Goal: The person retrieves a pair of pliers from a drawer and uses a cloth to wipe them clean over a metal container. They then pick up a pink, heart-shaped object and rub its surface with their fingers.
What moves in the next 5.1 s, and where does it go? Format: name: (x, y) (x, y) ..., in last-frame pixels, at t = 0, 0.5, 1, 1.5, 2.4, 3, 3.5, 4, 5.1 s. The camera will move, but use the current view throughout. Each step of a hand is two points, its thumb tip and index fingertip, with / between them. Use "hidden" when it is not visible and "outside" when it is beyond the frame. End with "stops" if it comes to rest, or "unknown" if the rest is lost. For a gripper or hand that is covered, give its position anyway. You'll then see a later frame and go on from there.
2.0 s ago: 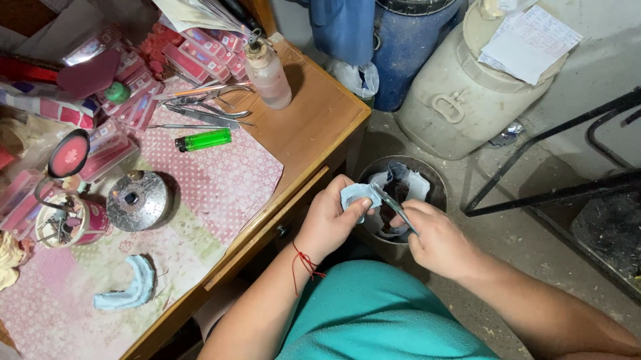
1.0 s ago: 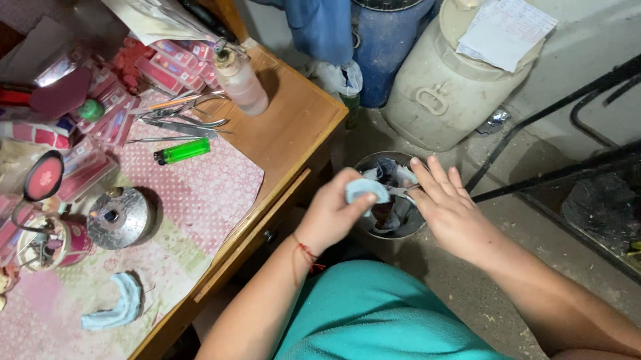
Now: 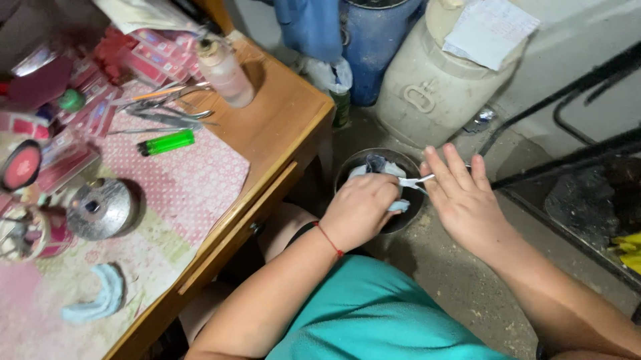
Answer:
light blue full-palate dental cast: (397, 203) (391, 217) (294, 242) (335, 301) (254, 260) outside outside (144, 277) (138, 280)
light blue horseshoe-shaped dental cast: (100, 300) (100, 300) (100, 300) (100, 300) (100, 300) (41, 343) outside stops
steel cutting pliers: (415, 182) (431, 178) (402, 184) (296, 217) hidden hidden hidden hidden hidden
wooden desk drawer: (245, 227) (245, 227) (245, 227) (275, 257) (226, 246) hidden hidden hidden hidden
left hand: (398, 211)/(394, 199) (389, 226)/(384, 208) (298, 252)/(283, 246) (336, 315)/(320, 306) (253, 273)/(240, 266) outside outside (138, 309)/(108, 261) outside
right hand: (442, 197)/(422, 170) (463, 207)/(441, 173) (424, 203)/(407, 198) (313, 231)/(312, 217) (263, 245)/(244, 231) (76, 336)/(61, 323) (96, 287)/(89, 282) (159, 224)/(172, 231) (54, 93)/(63, 82)

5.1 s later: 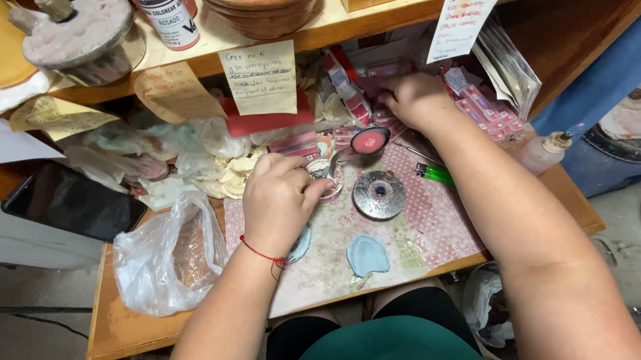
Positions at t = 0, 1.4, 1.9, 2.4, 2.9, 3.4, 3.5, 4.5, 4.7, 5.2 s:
pink dental base plate sheet: (375, 87) (395, 258) (390, 184) (383, 193) (393, 187) (358, 181) (361, 182) (415, 167) (385, 191) (356, 187)
left hand: (326, 179)/(311, 183) (373, 223)/(365, 188) (355, 200)/(350, 190) (345, 194)/(322, 209) (353, 195)/(346, 213) (334, 188)/(336, 210) (334, 189)/(335, 210) (345, 190)/(338, 202) (348, 194)/(337, 205) (338, 192)/(339, 208)
right hand: (385, 96)/(386, 91) (406, 248)/(406, 258) (413, 191)/(425, 171) (411, 193)/(426, 184) (415, 193)/(427, 188) (411, 191)/(421, 187) (412, 189)/(421, 188) (434, 186)/(446, 181) (417, 200)/(428, 192) (410, 194)/(420, 188)

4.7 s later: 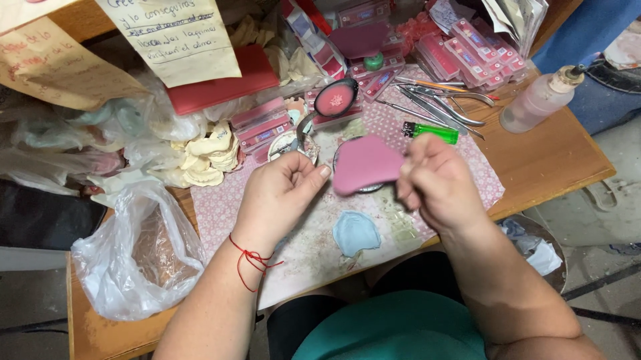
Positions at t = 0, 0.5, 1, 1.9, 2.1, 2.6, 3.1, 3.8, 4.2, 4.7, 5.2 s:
pink dental base plate sheet: (367, 163) (333, 162) (362, 171) (384, 145) (358, 169) (354, 167) (368, 176) (365, 173) (359, 179) (353, 178) (359, 171)
left hand: (325, 171)/(314, 184) (313, 169)/(318, 187) (334, 177)/(332, 193) (325, 172)/(317, 186) (329, 175)/(330, 194) (327, 176)/(330, 193) (338, 179)/(339, 167) (317, 165)/(318, 159) (326, 171)/(325, 175) (322, 170)/(326, 193) (331, 179)/(329, 174)
right hand: (405, 168)/(416, 159) (396, 163)/(407, 155) (392, 173)/(401, 165) (409, 154)/(423, 146) (388, 174)/(400, 164) (397, 160)/(407, 154) (397, 164)/(397, 146) (395, 162)/(403, 153) (389, 174)/(397, 163) (394, 163)/(404, 157) (413, 161)/(398, 154)

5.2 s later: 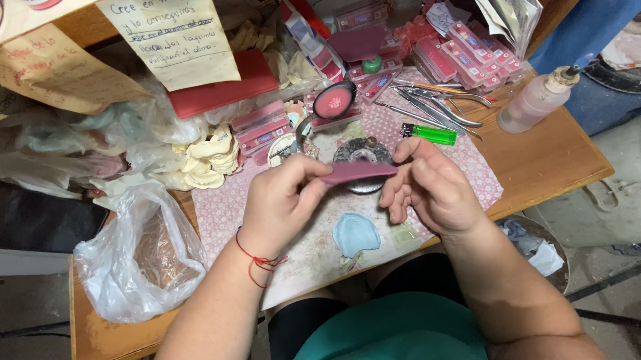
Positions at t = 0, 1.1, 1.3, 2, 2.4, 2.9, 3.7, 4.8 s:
pink dental base plate sheet: (359, 173) (366, 161) (365, 161) (345, 159) (366, 165) (366, 182) (375, 164) (329, 169)
left hand: (331, 181)/(329, 175) (330, 175)/(320, 186) (335, 177)/(333, 192) (316, 173)/(321, 192) (332, 178)/(335, 187) (332, 176)/(335, 173) (325, 174)/(325, 160) (295, 158)/(304, 173)
right hand: (412, 162)/(397, 155) (395, 164)/(405, 154) (392, 166)/(401, 156) (406, 152)/(414, 149) (404, 157)/(398, 157) (397, 171)/(390, 161) (405, 156)/(417, 149) (397, 160)/(406, 148)

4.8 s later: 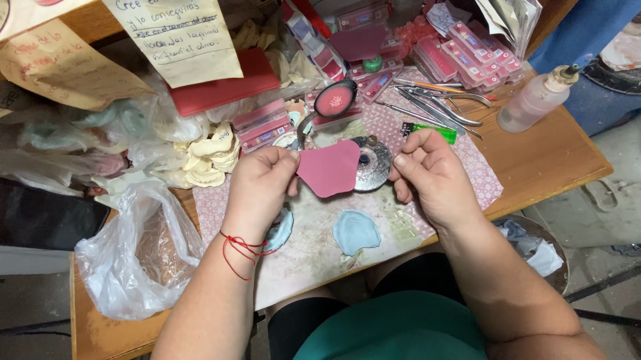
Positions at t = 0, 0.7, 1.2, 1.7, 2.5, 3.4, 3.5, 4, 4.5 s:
pink dental base plate sheet: (330, 168) (361, 174) (382, 149) (392, 137) (353, 166) (371, 165) (385, 149) (384, 148) (362, 176)
left hand: (296, 157)/(305, 173) (325, 169)/(329, 168) (337, 187)/(328, 172) (325, 174)/(307, 164) (323, 172)/(326, 196) (333, 179)/(334, 169) (329, 178)/(328, 169) (320, 170)/(308, 164) (319, 162)/(319, 167)
right hand: (397, 159)/(407, 148) (402, 160)/(405, 153) (408, 154)/(417, 143) (415, 150)/(426, 142) (400, 155)/(410, 150) (403, 158)/(412, 146) (413, 149)/(426, 140) (415, 148)/(427, 140) (397, 165)/(407, 154)

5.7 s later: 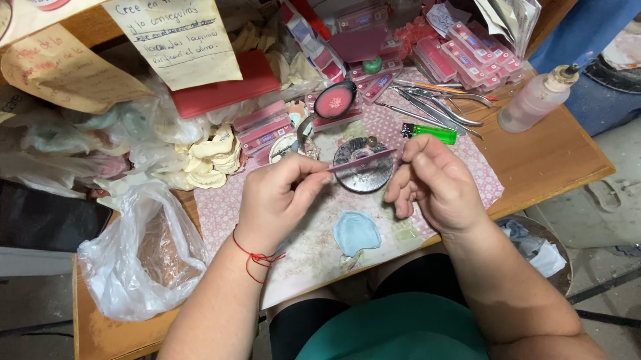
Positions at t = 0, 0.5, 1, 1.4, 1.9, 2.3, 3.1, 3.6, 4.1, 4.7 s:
pink dental base plate sheet: (363, 161) (385, 138) (381, 144) (353, 165) (347, 161) (360, 164) (372, 166) (365, 176) (336, 167) (354, 170)
left hand: (327, 173)/(326, 171) (336, 186)/(334, 173) (323, 171)/(308, 173) (328, 173)/(330, 195) (323, 171)/(324, 193) (332, 174)/(331, 179) (324, 175)/(323, 156) (324, 171)/(311, 168) (311, 163)/(316, 179) (322, 170)/(326, 173)
right hand: (414, 157)/(406, 154) (413, 154)/(422, 144) (409, 157)/(420, 149) (392, 170)/(403, 159) (407, 155)/(419, 149) (405, 158)/(406, 153) (404, 158)/(418, 148) (395, 167)/(410, 154) (401, 159)/(411, 147) (409, 160)/(414, 145)

